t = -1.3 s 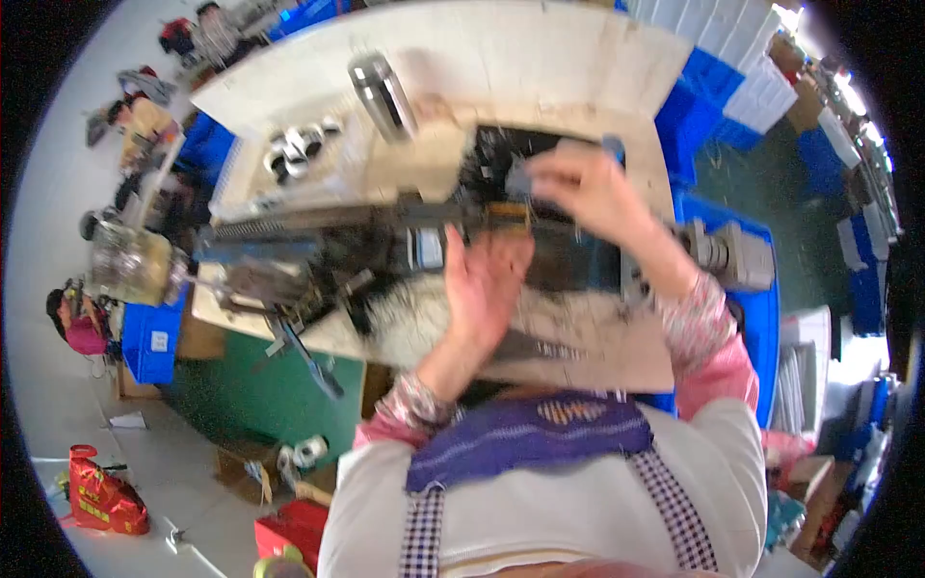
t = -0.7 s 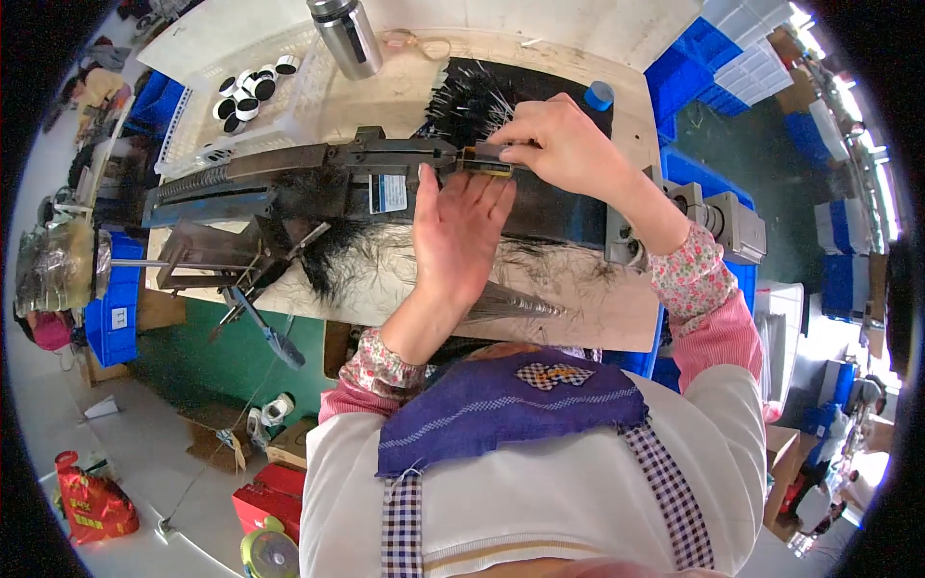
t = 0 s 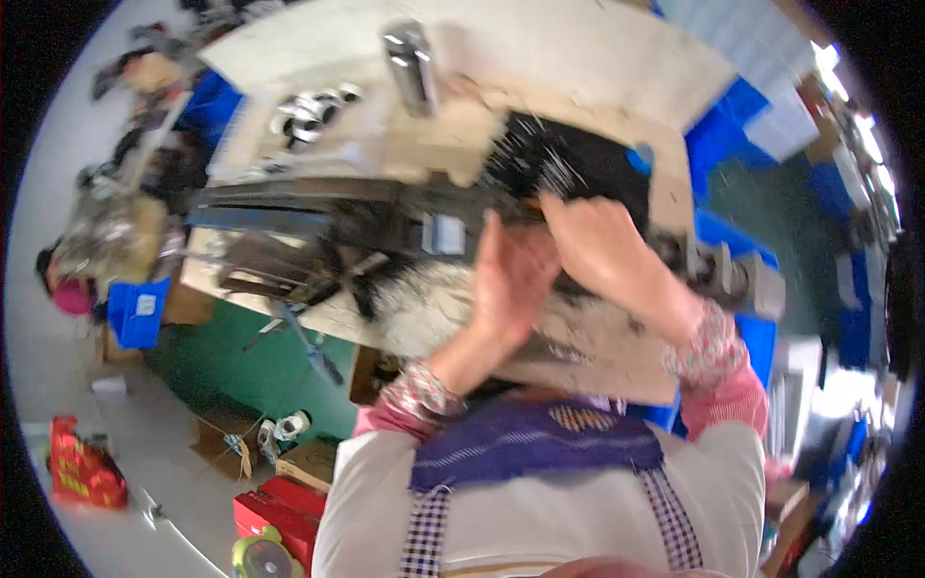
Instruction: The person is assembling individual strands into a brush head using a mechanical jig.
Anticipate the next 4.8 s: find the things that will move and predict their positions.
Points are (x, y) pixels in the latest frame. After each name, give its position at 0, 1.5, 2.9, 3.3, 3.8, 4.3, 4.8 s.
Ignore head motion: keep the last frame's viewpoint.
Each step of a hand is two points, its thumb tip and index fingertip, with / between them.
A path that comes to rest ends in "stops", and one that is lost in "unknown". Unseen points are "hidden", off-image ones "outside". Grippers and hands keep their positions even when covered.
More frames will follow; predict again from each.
small grey metal plate: hidden (579, 307) hidden hidden (524, 208) (537, 236) (603, 276)
yellow bristle holder: (529, 207) (568, 255) stops
silver clamp lever: hidden (456, 256) (456, 256) (456, 256) (456, 256) (500, 275) (506, 270)
wire brush stem: hidden (595, 224) (557, 170) hidden hidden hidden hidden
wire brush stem: hidden hidden hidden (588, 231) (523, 205) (539, 211) (556, 217)
left hand: (492, 210)/(538, 224) (342, 334)/(305, 319) (502, 326)/(507, 329) (578, 241)/(566, 245) (468, 261)/(506, 285) (487, 282)/(480, 284) (344, 277)/(358, 279)
right hand: (564, 232)/(564, 217) (570, 310)/(576, 297) (575, 166)/(579, 160) (597, 239)/(600, 218) (519, 210)/(521, 195) (550, 235)/(537, 220) (572, 254)/(585, 248)

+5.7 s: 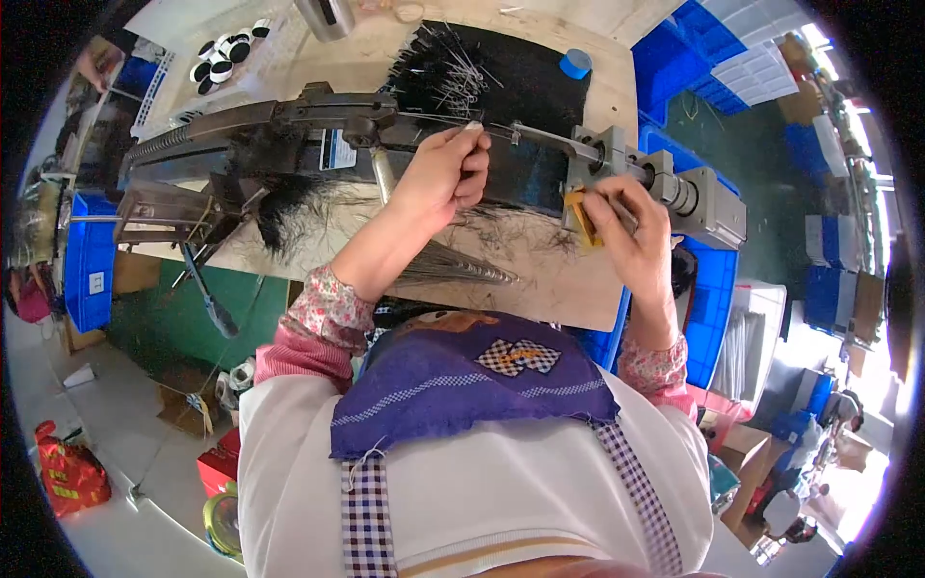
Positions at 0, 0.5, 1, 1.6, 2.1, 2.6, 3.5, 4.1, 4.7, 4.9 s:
small grey metal plate: (622, 214) (544, 132) (470, 74) (436, 97) (444, 104) (441, 103) (469, 190) (481, 231) (521, 232) (528, 132)
yellow bristle holder: (582, 218) (485, 86) (450, 114) (433, 122) (435, 117) (429, 118) (433, 135) (484, 176) stops
left hand: (478, 125)/(484, 146) (446, 117)/(458, 130) (427, 111)/(477, 125) (369, 118)/(458, 111) (366, 115)/(449, 111) (358, 117)/(436, 109) (391, 123)/(427, 129) (251, 275)/(209, 256) (475, 278)/(458, 199) (379, 242)/(391, 235)
right hand: (587, 193)/(592, 196) (502, 64)/(493, 54) (453, 100)/(444, 103) (461, 112)/(448, 94) (463, 120)/(448, 107) (457, 109)/(442, 98) (465, 172)/(475, 158) (471, 242)/(481, 224) (501, 256)/(499, 208) (527, 138)/(530, 120)

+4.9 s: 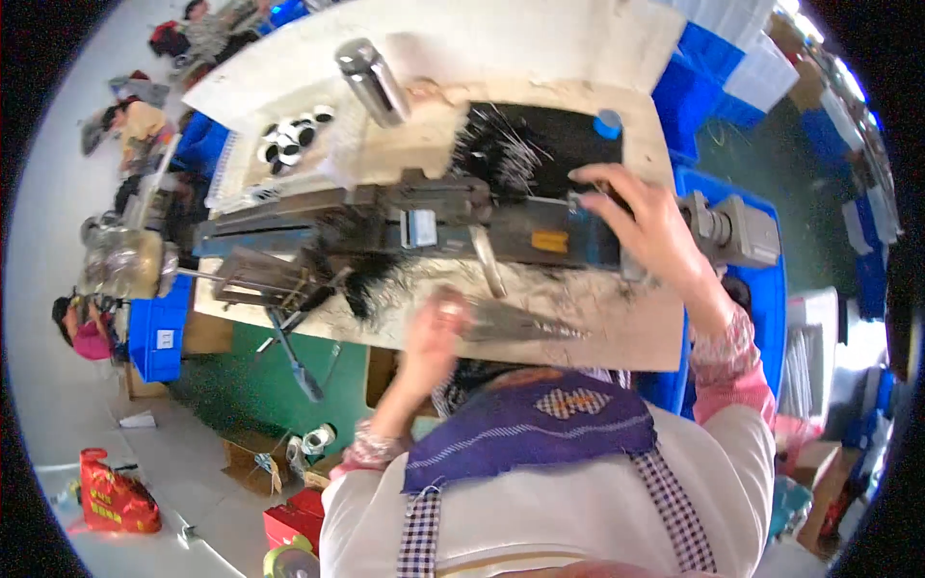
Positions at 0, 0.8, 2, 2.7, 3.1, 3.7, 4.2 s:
small grey metal plate: (581, 201) (527, 173) (479, 191) hidden hidden hidden hidden
silver clamp lever: (487, 262) (487, 262) (393, 243) (472, 249) stops
wire brush stem: (535, 201) (512, 165) hidden hidden hidden hidden hidden
wire brush stem: hidden hidden (472, 194) (524, 200) stops
left hand: (466, 307)/(475, 301) (356, 295)/(371, 290) (379, 214)/(412, 231) (276, 375)/(254, 383) (341, 281)/(358, 282) (483, 235)/(493, 247) (537, 208)/(545, 226)
right hand: (581, 206)/(581, 190) (549, 185)/(545, 174) (492, 196)/(486, 185) (563, 263)/(554, 247) (562, 228)/(562, 214) (558, 242)/(556, 231) (552, 237)/(549, 228)

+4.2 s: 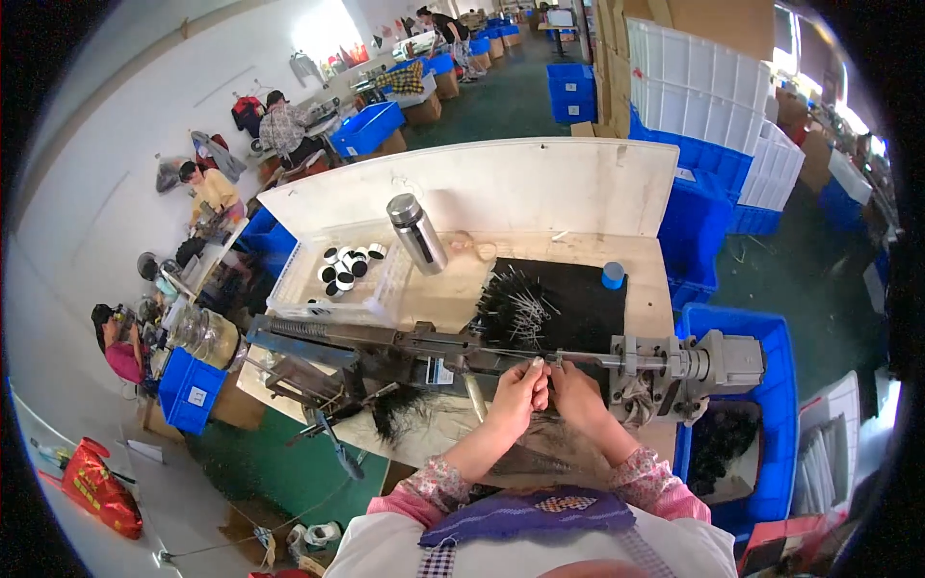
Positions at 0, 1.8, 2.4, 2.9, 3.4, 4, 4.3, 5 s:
small grey metal plate: hidden (831, 341) hidden hidden hidden hidden hidden (541, 329)
yellow bristle holder: hidden (548, 391) (548, 391) (548, 391) (548, 391) (558, 369) (564, 356) (512, 349)
left hand: (539, 359)/(546, 374) (515, 356)/(524, 367) (528, 356)/(536, 366) (523, 358)/(534, 369) (524, 357)/(536, 370) (522, 350)/(533, 364) (520, 352)/(532, 366) (513, 353)/(529, 365)
right hand: (557, 383)/(555, 375) (838, 401)/(846, 392) (836, 380)/(841, 369) (834, 270)/(835, 260) unknown

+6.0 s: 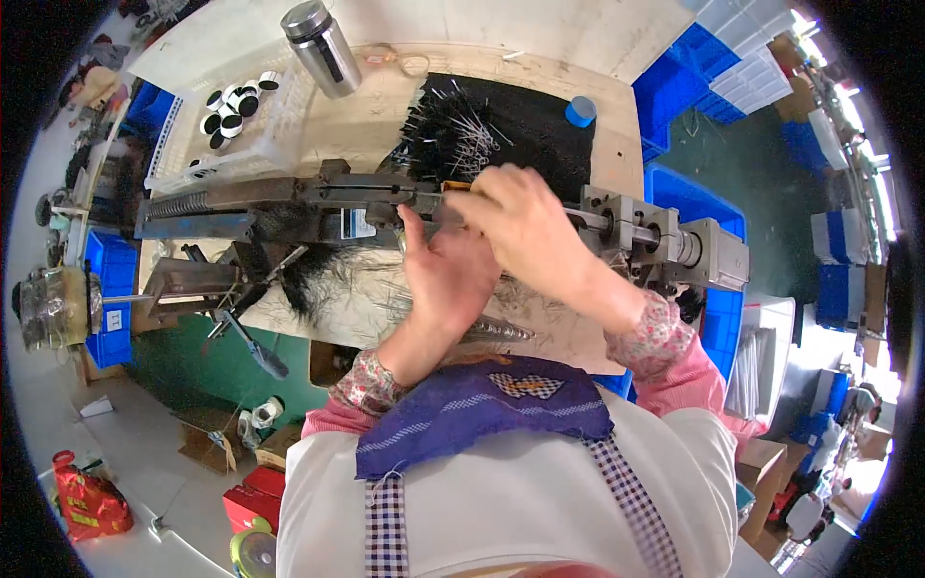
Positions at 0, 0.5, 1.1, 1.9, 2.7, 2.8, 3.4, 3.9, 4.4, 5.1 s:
small grey metal plate: (451, 217) (462, 188) (453, 182) (451, 180) (467, 253) (468, 260) (476, 298) (527, 294) (609, 334) (483, 203)
yellow bristle holder: (457, 189) (449, 196) (450, 195) (450, 196) (446, 202) (447, 208) (499, 236) stops
blue-handled cutter lever: (267, 361) (267, 361) (267, 361) (267, 361) (267, 361) (267, 361) (267, 361) (212, 399) (260, 373) (260, 373)
bundle of metal wires: (494, 329) (494, 329) (494, 329) (494, 329) (494, 329) (494, 329) (494, 329) (449, 292) (452, 332) (452, 332)
left hand: (402, 204)/(487, 187) (379, 206)/(458, 187) (375, 207)/(448, 197) (382, 196)/(449, 189) (395, 190)/(433, 210) (412, 197)/(443, 207) (388, 359)/(399, 315) (224, 401)/(212, 392) (456, 389)/(385, 311) (413, 246)/(421, 270)
right hand: (483, 225)/(461, 195) (483, 190)/(474, 181) (474, 182)/(467, 170) (472, 183)/(466, 171) (475, 206)/(470, 188) (495, 241)/(488, 218) (493, 307)/(496, 296) (515, 299)/(519, 288) (590, 307)/(597, 294) (505, 204)/(500, 194)

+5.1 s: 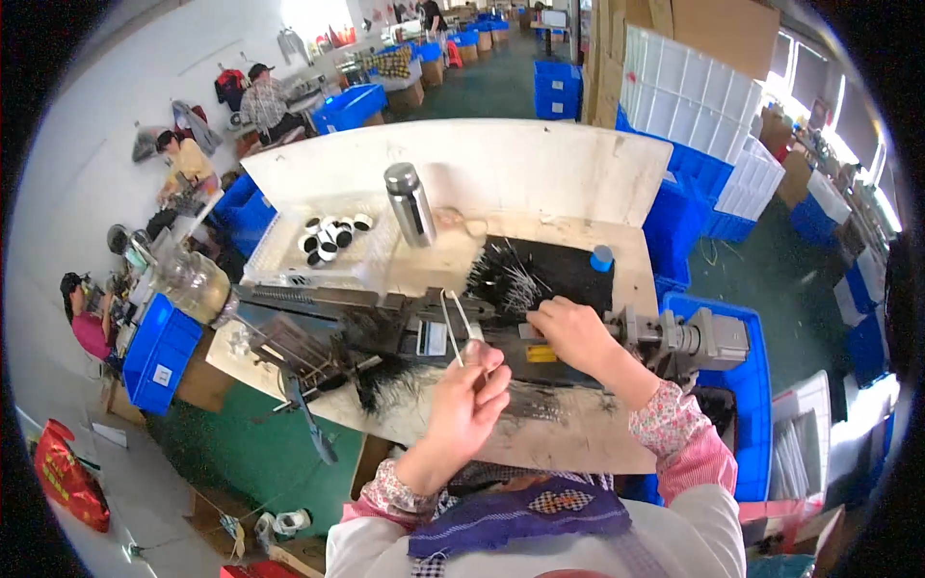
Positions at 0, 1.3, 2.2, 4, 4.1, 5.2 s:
small grey metal plate: (529, 331) (538, 422) (541, 439) stops
bundle of metal wires: (529, 403) (499, 402) (508, 404) stops
bunch of black wire-stem brushes: (506, 277) (506, 277) (506, 277) (477, 288) (471, 289) (509, 231)
left hand: (478, 348)/(483, 365) (495, 440)/(494, 426) (509, 444)/(511, 416) (466, 316)/(459, 308) (459, 319)/(449, 306) (458, 328)/(444, 300)
right hand: (545, 331)/(541, 323) (539, 436)/(547, 417) (553, 449)/(553, 429) (494, 331)/(474, 263) (493, 329)/(472, 264) (516, 263)/(515, 234)

